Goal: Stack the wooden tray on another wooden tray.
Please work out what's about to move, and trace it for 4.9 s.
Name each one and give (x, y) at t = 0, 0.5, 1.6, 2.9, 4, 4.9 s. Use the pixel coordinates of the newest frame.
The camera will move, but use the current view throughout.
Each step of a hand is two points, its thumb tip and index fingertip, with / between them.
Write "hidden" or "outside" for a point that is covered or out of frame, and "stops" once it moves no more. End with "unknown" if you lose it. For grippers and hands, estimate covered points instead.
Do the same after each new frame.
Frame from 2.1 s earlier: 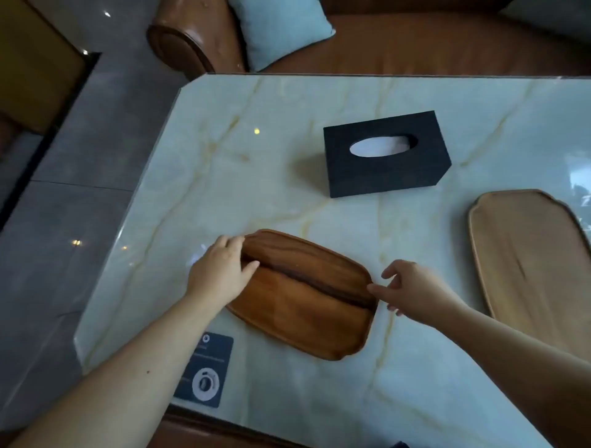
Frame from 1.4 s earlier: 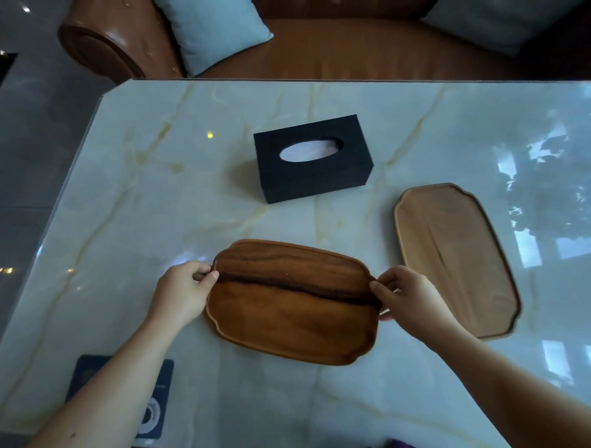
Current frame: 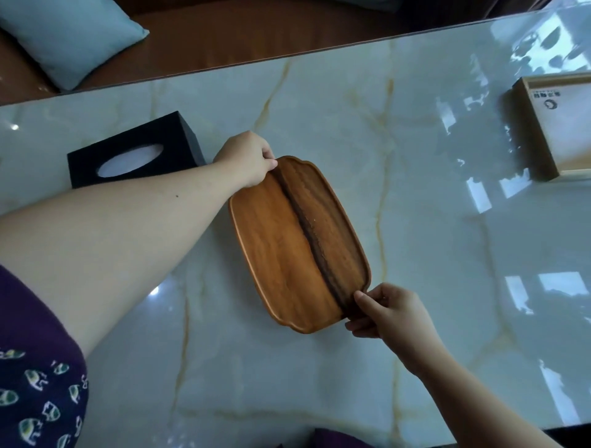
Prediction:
dark-striped wooden tray: (299, 244) (302, 243) (306, 258) (328, 272) (545, 258) outside
left hand: (276, 159)/(273, 161) (283, 160)/(281, 163) (241, 208)/(228, 223) (246, 259)/(236, 273) (443, 233)/(421, 244) outside/(580, 250)
right hand: (355, 294)/(360, 309) (353, 295)/(359, 309) (380, 275)/(380, 282) (404, 252)/(408, 257) outside outside

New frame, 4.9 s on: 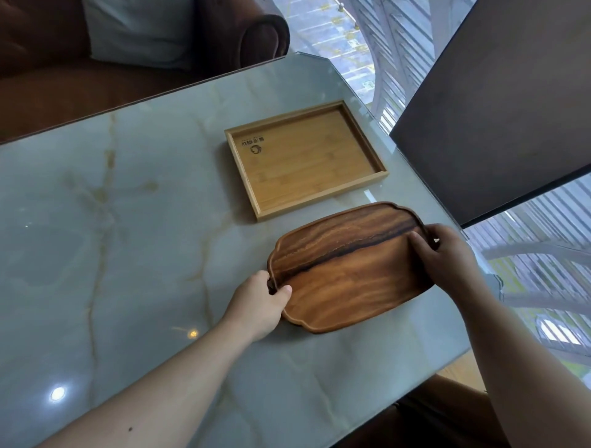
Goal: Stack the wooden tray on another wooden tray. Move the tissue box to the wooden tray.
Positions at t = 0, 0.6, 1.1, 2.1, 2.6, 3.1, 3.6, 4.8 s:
black tissue box: outside outside outside outside outside outside outside (115, 241)
left hand: (288, 281)/(279, 287) (295, 287)/(282, 285) (254, 289)/(232, 250) outside outside outside outside (33, 303)/(5, 212)
right hand: (411, 233)/(416, 231) (409, 236)/(419, 236) (325, 256)/(336, 213) outside outside outside outside (136, 271)/(107, 188)

